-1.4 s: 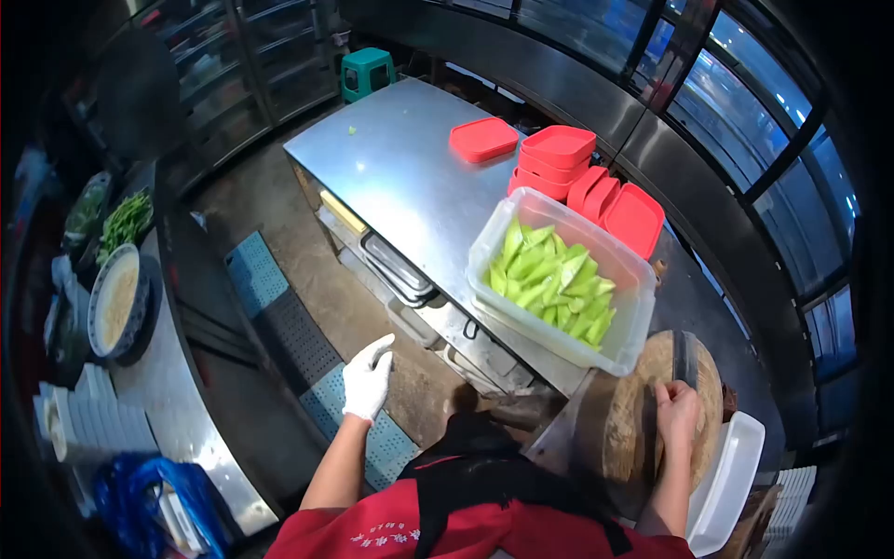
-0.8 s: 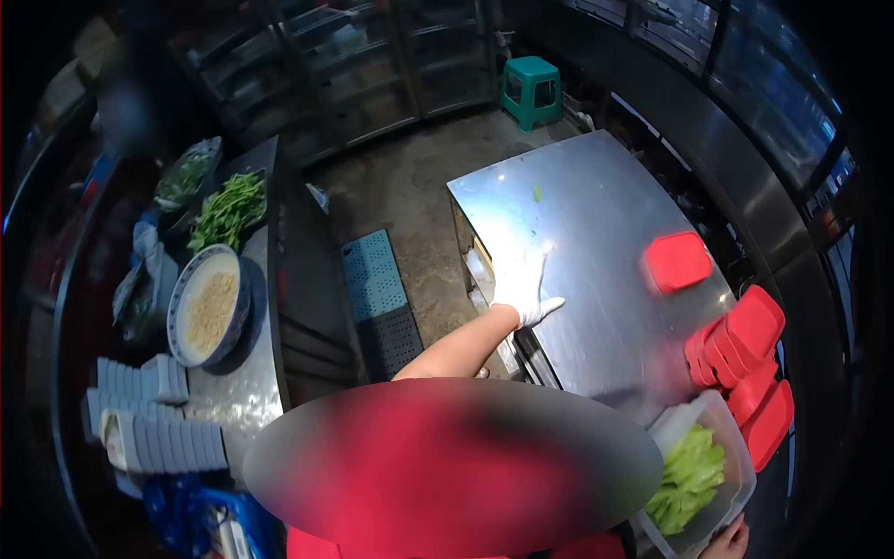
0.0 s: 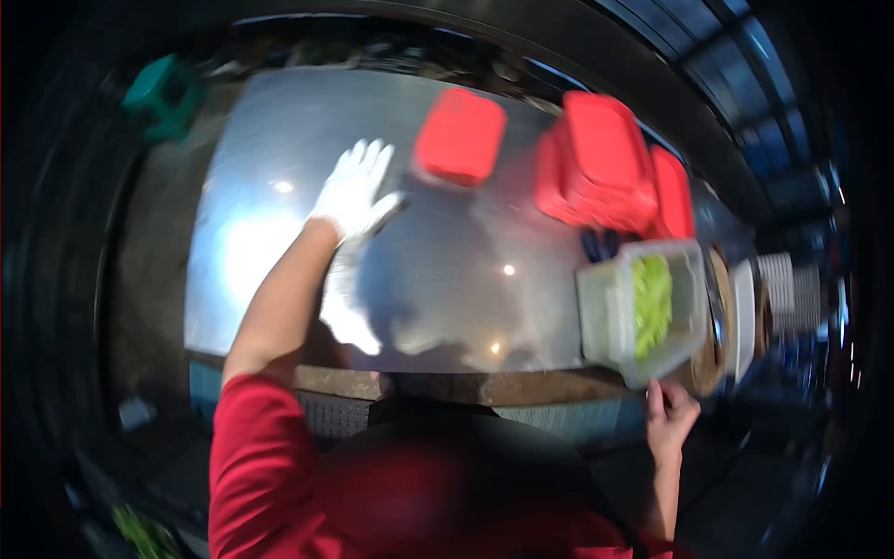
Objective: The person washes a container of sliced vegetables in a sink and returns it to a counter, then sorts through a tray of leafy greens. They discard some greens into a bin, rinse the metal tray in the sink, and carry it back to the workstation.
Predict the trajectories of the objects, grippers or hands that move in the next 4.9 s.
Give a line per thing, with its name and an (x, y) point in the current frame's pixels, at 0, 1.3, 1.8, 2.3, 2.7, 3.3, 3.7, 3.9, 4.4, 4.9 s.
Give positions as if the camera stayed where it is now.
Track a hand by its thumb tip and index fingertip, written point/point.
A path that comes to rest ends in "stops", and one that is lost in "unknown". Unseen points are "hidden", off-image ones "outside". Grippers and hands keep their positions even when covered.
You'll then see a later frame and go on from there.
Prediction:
clear plastic container of sliced green vegetables: (645, 307) (641, 298) (729, 338) (789, 336) (775, 338) (762, 404) (751, 448) (736, 464) (715, 465) (715, 465)
white plastic tub: (742, 321) (742, 321) (745, 325) (753, 372) (749, 412) (735, 401) (748, 402) (751, 403) (751, 409) (754, 418)
left hand: (401, 201)/(389, 151) (609, 346)/(604, 328) (723, 331)/(709, 317) (776, 345)/(770, 332) (776, 345)/(771, 340) (771, 387)/(769, 387) (759, 430)/(758, 431) (746, 452)/(743, 453) (762, 441)/(762, 444) (767, 401)/(765, 398)
right hand: (655, 384)/(654, 389) (699, 435)/(697, 436) (743, 364)/(733, 368) (740, 416)/(737, 411) (733, 439)/(731, 438) (731, 417)/(726, 417) (745, 415)/(741, 417) (751, 412)/(746, 415) (751, 417)/(747, 419) (752, 435)/(749, 436)

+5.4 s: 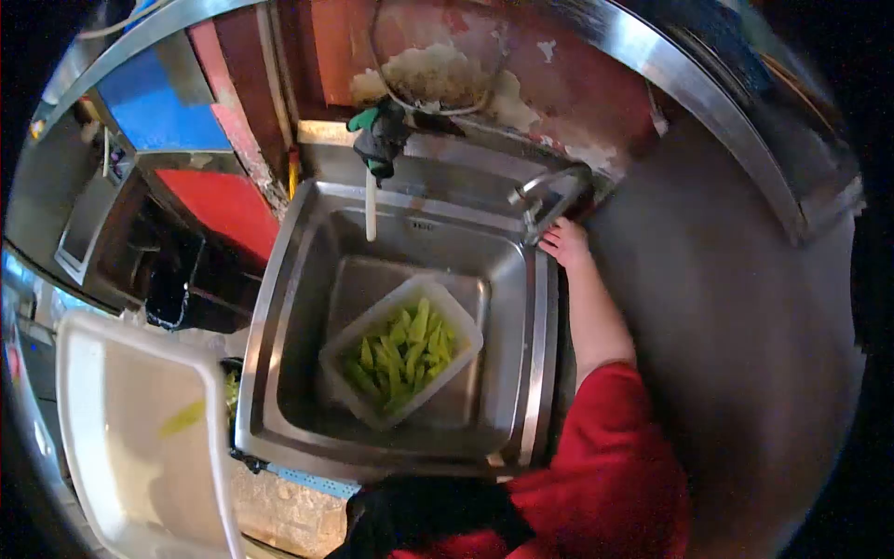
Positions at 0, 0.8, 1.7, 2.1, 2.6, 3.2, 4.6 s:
white plastic tub: (147, 440) (417, 316) (376, 350) (473, 340) (394, 301) (382, 399) (186, 558)
long green vegetable scrap: (183, 418) (183, 418) (400, 417) (426, 426) (471, 406) (566, 354) hidden
left hand: outside/(168, 556) (330, 366)/(317, 338) (311, 386)/(308, 373) (366, 366)/(377, 363) (310, 343)/(309, 327) (285, 416)/(273, 390) outside
right hand: (552, 213)/(549, 219) (470, 266)/(473, 245) (401, 418)/(400, 414) (430, 430)/(427, 434) (376, 396)/(397, 390) (592, 323)/(580, 349) (209, 431)/(217, 425)

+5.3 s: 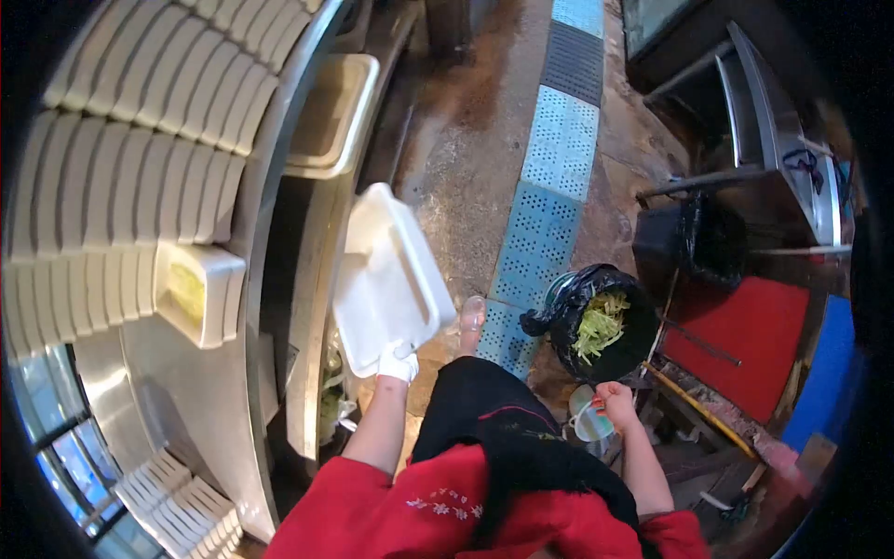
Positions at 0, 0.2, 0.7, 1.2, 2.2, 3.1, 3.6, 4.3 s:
white plastic tub: (388, 282) (365, 275) (389, 269) hidden hidden hidden hidden hidden
left hand: (399, 338)/(396, 337) (373, 291)/(379, 289) (473, 262)/(468, 272) (598, 409)/(592, 404) (665, 488)/(690, 476) (665, 489)/(693, 477) (676, 478)/(692, 461) (679, 481)/(686, 469)
right hand: (598, 386)/(595, 391) (596, 390)/(594, 399) (611, 458)/(608, 453) (611, 522)/(604, 518) (622, 529)/(616, 523) (678, 557)/(682, 552) (608, 531)/(608, 528) (614, 528)/(608, 530)

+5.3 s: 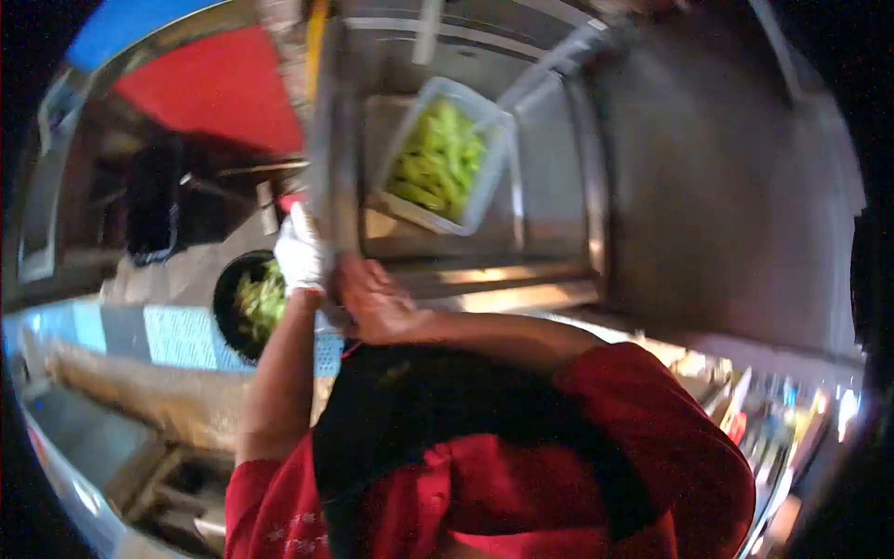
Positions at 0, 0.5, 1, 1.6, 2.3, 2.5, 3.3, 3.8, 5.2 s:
clear plastic container of sliced green vegetables: (444, 157) (444, 157) (444, 157) (444, 157) (444, 157) (444, 157) (444, 157) (453, 172) (460, 174)
left hand: (304, 205)/(308, 210) (322, 204)/(307, 210) (320, 206)/(309, 209) (322, 201)/(310, 224) (321, 201)/(314, 225) (327, 198)/(317, 223) (324, 198)/(307, 224) (325, 195)/(313, 219) (322, 201)/(314, 228)
right hand: (354, 304)/(339, 267) (558, 291)/(562, 269) (569, 274)/(588, 252) (564, 132)/(581, 109) (577, 52)/(580, 63) (529, 76)/(529, 84) (557, 71)/(551, 74) (484, 189)/(483, 188) (507, 56)/(519, 57)

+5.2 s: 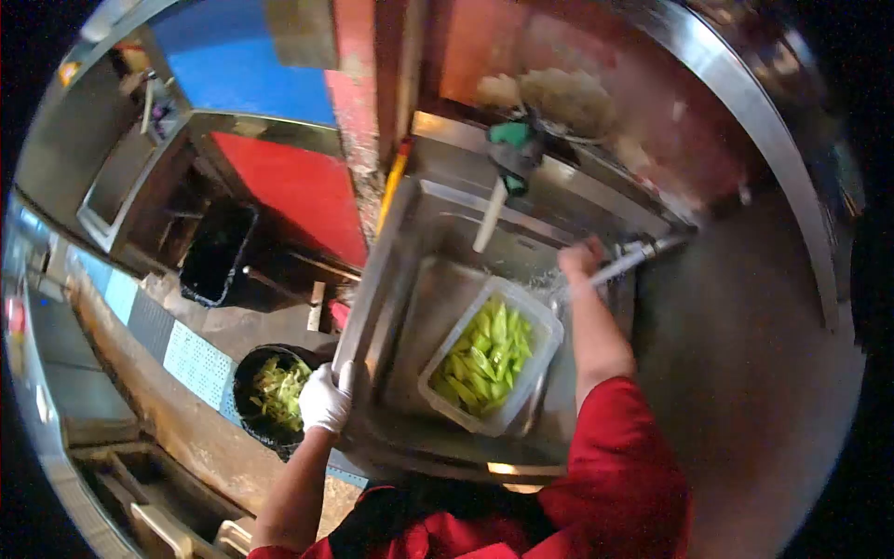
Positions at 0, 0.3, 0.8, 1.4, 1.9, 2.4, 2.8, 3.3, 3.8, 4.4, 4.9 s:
short white hose: (490, 217) (490, 213) (456, 200) (488, 219) stops
left hand: (350, 365)/(337, 380) (350, 364)/(337, 378) (350, 366)/(338, 373) (350, 364)/(339, 381) (340, 355)/(337, 362) (346, 362)/(341, 364) (349, 367)/(334, 367) (352, 365)/(326, 372) (344, 367)/(325, 378) (350, 368)/(335, 385) (443, 398)/(429, 384)
right hand: (563, 252)/(575, 253) (480, 248)/(504, 224) (414, 230)/(417, 201) (361, 237)/(396, 202) (343, 430)/(347, 406) (533, 495)/(544, 478) (566, 452)/(590, 426) (583, 411)/(607, 386) (597, 319)/(620, 299) (570, 239)/(561, 239) (564, 299)/(560, 303)

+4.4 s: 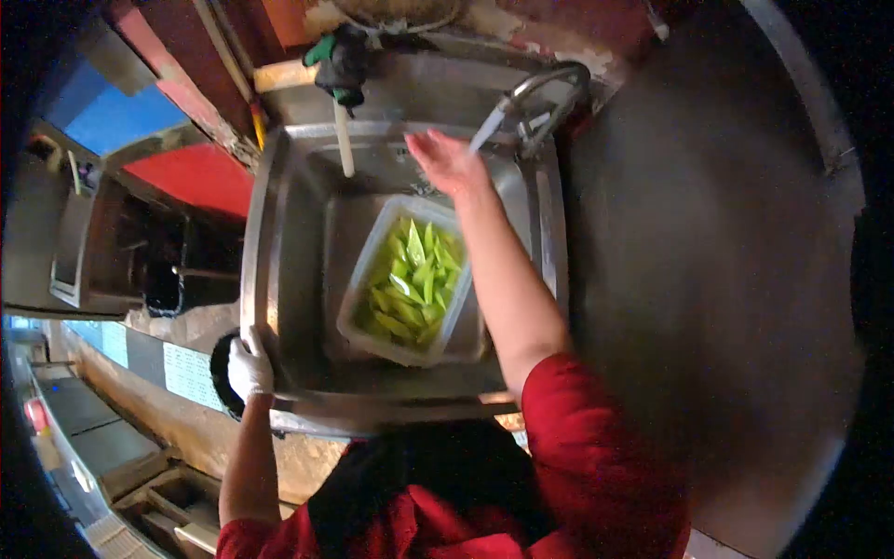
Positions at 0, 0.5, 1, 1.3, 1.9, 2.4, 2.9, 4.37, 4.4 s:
clear plastic container of sliced green vegetables: (408, 282) (408, 282) (417, 257) (418, 260) (421, 273) stops
left hand: (251, 327)/(250, 348) (344, 336)/(334, 324) (359, 284)/(363, 285) (340, 289)/(333, 277) (269, 319)/(237, 297) (268, 319)/(239, 301) (268, 319)/(240, 301) (264, 325)/(240, 310) (264, 325)/(240, 310)
right hand: (438, 129)/(430, 132) (470, 198)/(472, 205) (436, 321)/(448, 288) (438, 293)/(447, 284) (380, 294)/(381, 263) (376, 310)/(383, 278) (387, 266)/(404, 233) (464, 344)/(465, 342) (465, 351)/(467, 349)

